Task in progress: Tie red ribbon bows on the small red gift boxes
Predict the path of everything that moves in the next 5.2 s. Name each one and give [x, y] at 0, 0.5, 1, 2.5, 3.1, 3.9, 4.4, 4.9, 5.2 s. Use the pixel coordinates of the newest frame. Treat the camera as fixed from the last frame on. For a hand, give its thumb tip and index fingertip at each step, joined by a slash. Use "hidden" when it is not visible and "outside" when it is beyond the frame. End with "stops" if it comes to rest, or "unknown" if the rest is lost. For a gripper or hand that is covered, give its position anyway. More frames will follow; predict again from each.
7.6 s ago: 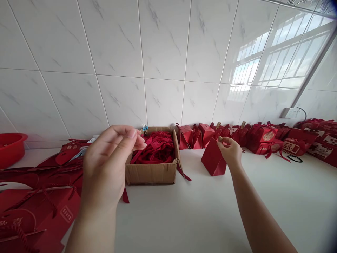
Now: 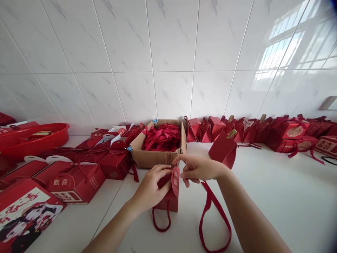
small red gift box with rope handle: [168, 191] [169, 203] [170, 205] [168, 201] [170, 204] [171, 198] stops
red satin ribbon: [212, 204] [205, 202] [204, 202] [200, 226] [200, 228] [188, 203] [158, 177] [163, 178] [161, 178]
left hand: [173, 179]/[178, 172] [174, 187]/[179, 183] [173, 187]/[178, 187] [157, 180]/[158, 170] [158, 183]/[159, 172] [158, 149]/[153, 160] [141, 127]/[148, 145] [115, 122]/[118, 138] [113, 120]/[118, 136]
right hand: [182, 176]/[174, 168] [174, 185]/[167, 174] [173, 188]/[167, 178] [164, 171]/[176, 179] [161, 178]/[172, 183] [183, 168]/[188, 174] [195, 194]/[195, 194] [206, 179]/[197, 179] [206, 171]/[200, 169]

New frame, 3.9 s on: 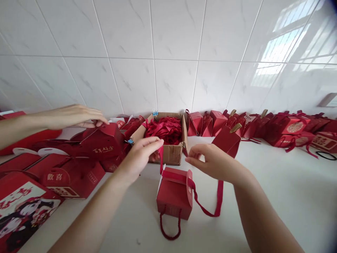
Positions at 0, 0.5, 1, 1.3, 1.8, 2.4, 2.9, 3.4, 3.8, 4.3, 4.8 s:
small red gift box with rope handle: [175, 193] [175, 193] [175, 193] [175, 193] [175, 193] [175, 193] [178, 190] [179, 183] stops
red satin ribbon: [197, 197] [165, 171] [170, 172] [170, 172] [167, 171] [168, 171] [174, 171] [179, 165] stops
left hand: [164, 142]/[158, 153] [148, 116]/[155, 137] [117, 110]/[121, 128] [115, 108]/[121, 126] [117, 106]/[122, 123] [139, 120]/[141, 116] [158, 118]/[155, 107] [161, 119]/[162, 115] [166, 124]/[166, 110] [168, 126]/[170, 108] [169, 127]/[170, 108]
right hand: [189, 161]/[193, 167] [201, 187]/[200, 188] [212, 173]/[202, 173] [214, 165]/[207, 163] [216, 152]/[212, 153] [214, 149]/[211, 144] [213, 127]/[217, 139] [217, 123]/[218, 131] [218, 121]/[216, 130] [220, 120]/[217, 131] [220, 120]/[218, 132]

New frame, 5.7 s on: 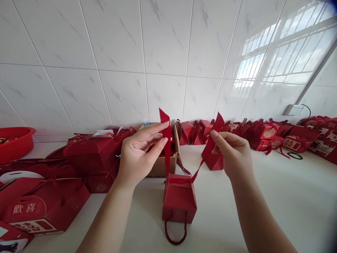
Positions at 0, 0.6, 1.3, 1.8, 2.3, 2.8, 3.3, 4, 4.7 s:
red satin ribbon: [180, 181] [179, 181] [180, 180] [180, 180] [187, 165] [187, 151] [189, 151] [180, 156] [182, 157]
left hand: [167, 141]/[168, 123] [167, 142]/[169, 138] [167, 140]/[168, 132] [170, 139]/[157, 135] [189, 151]/[181, 134] [188, 151]/[183, 140] [188, 154]/[185, 146] [177, 148]/[175, 163] [179, 156]/[180, 151]
right hand: [212, 133]/[211, 144] [211, 134]/[211, 144] [212, 135]/[211, 144] [208, 137]/[206, 145] [197, 146]/[194, 148] [190, 151]/[189, 162] [193, 148]/[188, 150] [189, 158]/[186, 159] [189, 155]/[185, 153]

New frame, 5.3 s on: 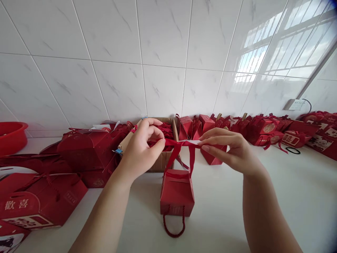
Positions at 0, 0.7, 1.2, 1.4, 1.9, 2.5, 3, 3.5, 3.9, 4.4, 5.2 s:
red satin ribbon: [180, 145] [179, 146] [179, 155] [179, 157] [179, 171] [179, 176] [178, 180] [179, 189] [184, 163] [183, 186] [185, 181]
left hand: [165, 139]/[163, 128] [159, 131]/[158, 126] [150, 138]/[144, 133] [147, 141]/[140, 136] [137, 153]/[131, 148] [139, 176]/[138, 168] [137, 182]/[139, 179] [136, 131]/[127, 125] [180, 111]/[184, 96] [156, 120]/[158, 109] [179, 179]/[167, 183]
right hand: [205, 149]/[199, 147] [209, 151]/[203, 152] [217, 153]/[216, 163] [220, 157]/[220, 167] [230, 170]/[231, 180] [232, 190]/[234, 200] [235, 194]/[234, 201] [239, 145]/[239, 148] [192, 117]/[192, 119] [216, 123]/[215, 132] [191, 186]/[198, 191]

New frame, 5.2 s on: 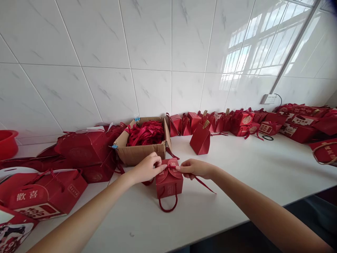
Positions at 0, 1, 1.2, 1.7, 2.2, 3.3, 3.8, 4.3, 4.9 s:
red satin ribbon: [172, 167] [173, 166] [172, 157] [170, 158] [169, 162] [170, 165] [169, 163] [160, 162] [170, 157]
left hand: [167, 165]/[157, 169] [165, 168]/[155, 173] [166, 168]/[157, 173] [168, 155]/[166, 162] [164, 164]/[159, 164] [158, 169]/[151, 171] [167, 168]/[157, 177] [166, 150]/[163, 162] [170, 145]/[175, 152]
right hand: [176, 168]/[184, 174] [183, 157]/[187, 164] [177, 150]/[178, 160] [173, 158]/[175, 158] [168, 164]/[169, 168] [170, 163]/[172, 170] [170, 164]/[169, 170] [171, 169]/[167, 173] [169, 165]/[175, 175]

